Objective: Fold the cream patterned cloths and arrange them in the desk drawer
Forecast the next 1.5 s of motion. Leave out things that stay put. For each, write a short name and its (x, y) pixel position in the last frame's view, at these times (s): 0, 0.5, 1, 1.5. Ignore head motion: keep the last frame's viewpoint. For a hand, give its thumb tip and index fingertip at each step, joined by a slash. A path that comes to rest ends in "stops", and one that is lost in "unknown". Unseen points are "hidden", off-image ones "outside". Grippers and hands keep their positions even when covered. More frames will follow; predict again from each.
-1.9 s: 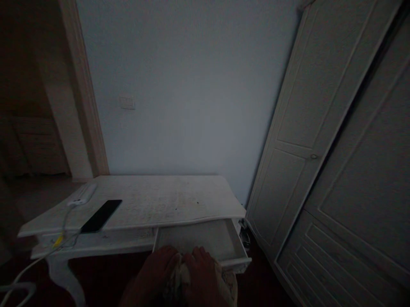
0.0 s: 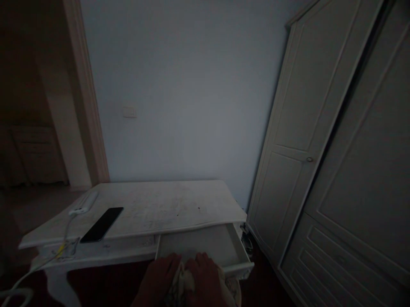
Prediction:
cream patterned cloth: (195, 285) (194, 284) (222, 275) (223, 273)
left hand: (177, 267)/(178, 264) (178, 259)/(179, 262) (180, 261)/(177, 269) (179, 262)/(175, 273)
right hand: (184, 292)/(185, 267) (189, 298)/(188, 272) (235, 278)/(227, 260) (232, 274)/(226, 260)

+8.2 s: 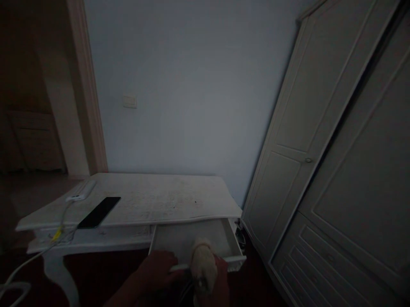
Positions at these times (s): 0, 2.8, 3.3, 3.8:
cream patterned cloth: (203, 265) (185, 271) (209, 271) (233, 272)
right hand: (199, 276)/(209, 255) (195, 273)/(191, 267) unknown

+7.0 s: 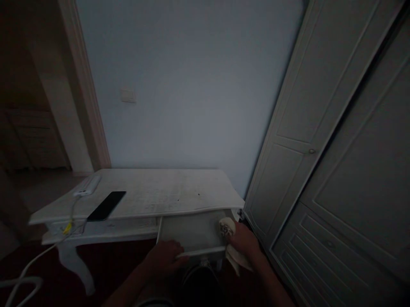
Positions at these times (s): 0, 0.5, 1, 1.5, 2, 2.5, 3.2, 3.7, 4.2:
cream patterned cloth: (229, 235) (201, 240) (182, 242) (196, 239) (200, 261) (214, 247) (222, 229) (180, 230) (215, 239)
white desk drawer: (197, 234) (197, 234) (197, 234) (199, 235) (198, 247) (202, 247) stops
left hand: (187, 257)/(181, 258) (188, 255)/(181, 254) (178, 244)/(182, 238) (188, 251)/(195, 229) (182, 282)/(196, 248) (211, 276)/(224, 251) (221, 238)/(224, 226) (182, 226)/(181, 217) (215, 252)/(218, 232)
right hand: (226, 235)/(227, 226) (203, 251)/(200, 238) (177, 251)/(172, 230) (209, 271)/(211, 249) (208, 292)/(218, 275) (205, 290)/(218, 275) stops

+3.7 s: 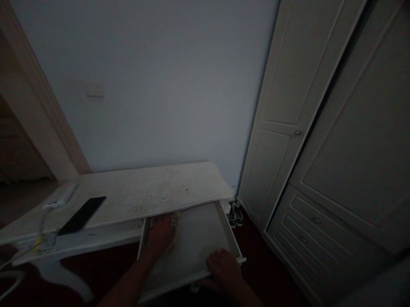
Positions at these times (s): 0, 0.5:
cream patterned cloth: (170, 229) (207, 232)
left hand: (172, 224)/(171, 215) (208, 244)/(210, 224)

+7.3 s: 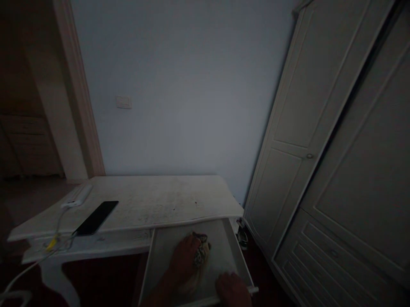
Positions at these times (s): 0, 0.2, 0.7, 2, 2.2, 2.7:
cream patterned cloth: (199, 256) (199, 255) (179, 241) (190, 253) stops
left hand: (198, 263)/(200, 242) (195, 264)/(199, 242) (172, 241)/(178, 228) (190, 262)/(191, 239) (188, 260)/(189, 239) (189, 258)/(189, 238)
right hand: (200, 305)/(216, 287) outside/(216, 288) outside/(215, 288) outside/(215, 288) stops

